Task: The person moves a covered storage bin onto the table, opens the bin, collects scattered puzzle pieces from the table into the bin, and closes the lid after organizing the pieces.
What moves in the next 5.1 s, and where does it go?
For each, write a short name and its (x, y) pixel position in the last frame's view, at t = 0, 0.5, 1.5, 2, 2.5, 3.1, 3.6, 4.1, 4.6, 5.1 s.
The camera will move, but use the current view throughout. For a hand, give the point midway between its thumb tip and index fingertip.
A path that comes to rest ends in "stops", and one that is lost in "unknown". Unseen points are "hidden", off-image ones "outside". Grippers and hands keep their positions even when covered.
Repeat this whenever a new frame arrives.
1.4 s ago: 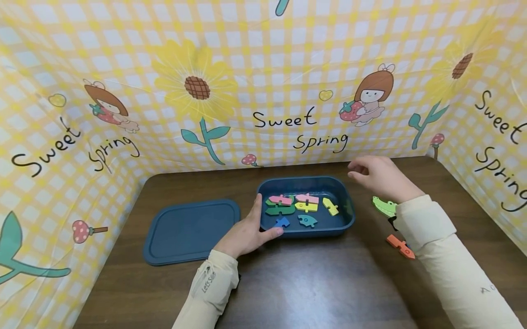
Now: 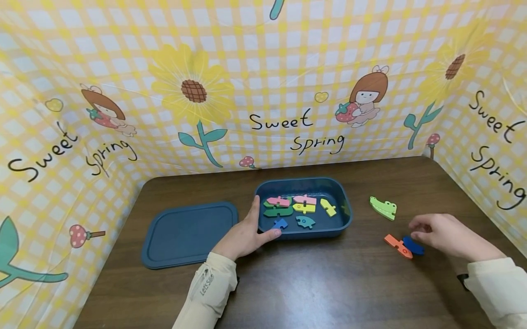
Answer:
dark blue rounded puzzle piece: (413, 246) (412, 244) (412, 236) (409, 233) (404, 223) (394, 211) (384, 202) (375, 196) (364, 191) (353, 186)
right hand: (397, 232) (402, 247) (402, 238) (398, 234) (392, 225) (384, 214) (376, 205) (366, 198) (356, 193) (346, 187)

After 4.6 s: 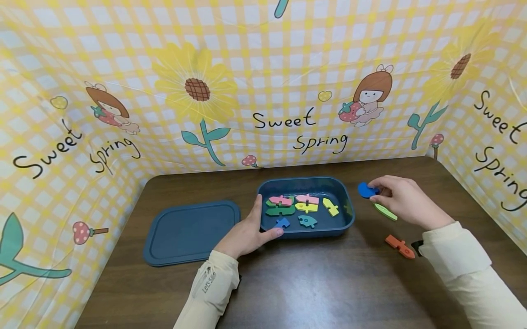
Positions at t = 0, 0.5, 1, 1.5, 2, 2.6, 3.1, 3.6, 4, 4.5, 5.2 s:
dark blue rounded puzzle piece: (367, 190) (357, 185) (342, 180) (325, 178) (310, 178) (299, 180) (293, 178) (294, 183) (299, 194) (298, 199) (299, 201)
right hand: (359, 193) (349, 187) (334, 183) (317, 180) (302, 180) (292, 182) (285, 181) (286, 186) (291, 194) (290, 201) (295, 176)

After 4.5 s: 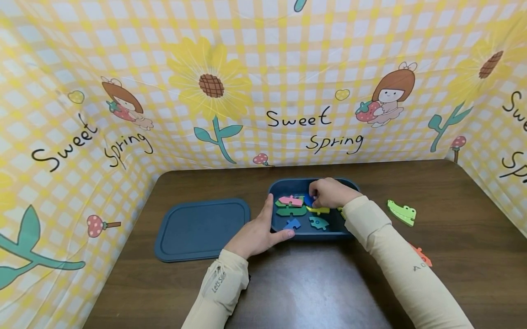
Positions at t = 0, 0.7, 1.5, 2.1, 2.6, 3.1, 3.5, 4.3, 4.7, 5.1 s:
orange puzzle piece: (422, 255) (422, 255) (422, 255) (422, 255) (422, 255) (420, 254) (412, 249) (400, 240) (398, 237) (400, 227)
right hand: (302, 201) (308, 177) (356, 180) (388, 205) (408, 240) (411, 259) (402, 252) (390, 241) (387, 238) (389, 229)

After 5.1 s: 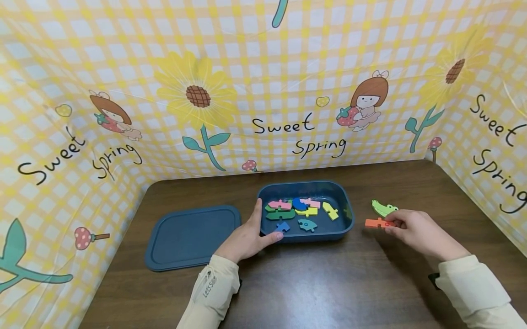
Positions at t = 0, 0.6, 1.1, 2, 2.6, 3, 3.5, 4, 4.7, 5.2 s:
orange puzzle piece: (380, 223) (373, 211) (359, 202) (332, 190) (308, 187) (296, 188) (287, 189) (286, 189) (281, 213) (281, 215)
right hand: (373, 227) (367, 214) (353, 206) (326, 192) (303, 189) (291, 190) (283, 192) (280, 193) (275, 213) (277, 194)

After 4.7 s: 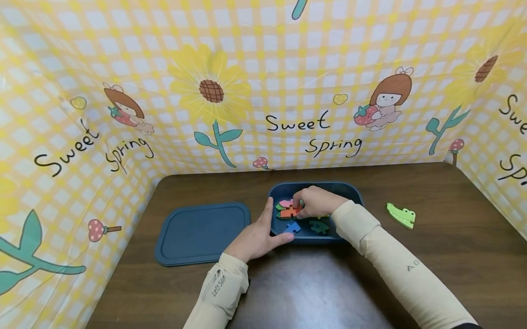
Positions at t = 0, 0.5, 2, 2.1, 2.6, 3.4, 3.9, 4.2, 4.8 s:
light green crocodile puzzle piece: (401, 216) (401, 216) (401, 216) (401, 216) (403, 215) (399, 205) (394, 199) (391, 194) (377, 190)
right hand: (286, 212) (289, 194) (381, 198) (387, 201) (396, 219) (394, 204) (387, 195) (385, 192) (371, 188)

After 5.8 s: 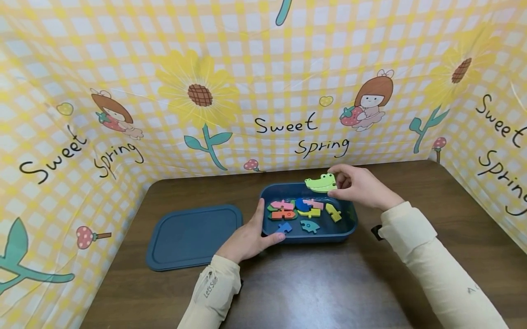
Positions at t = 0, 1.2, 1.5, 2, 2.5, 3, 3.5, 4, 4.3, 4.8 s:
light green crocodile puzzle piece: (321, 184) (284, 192) (283, 206) (289, 221) (290, 225) stops
left hand: (264, 214) (264, 214) (263, 214) (263, 214) (263, 214) (264, 214) (264, 213) (267, 203) (266, 202) (246, 201)
right hand: (318, 183) (280, 191) (279, 203) (285, 220) (287, 220) (276, 196) (298, 184) (314, 189) (316, 192) (297, 201)

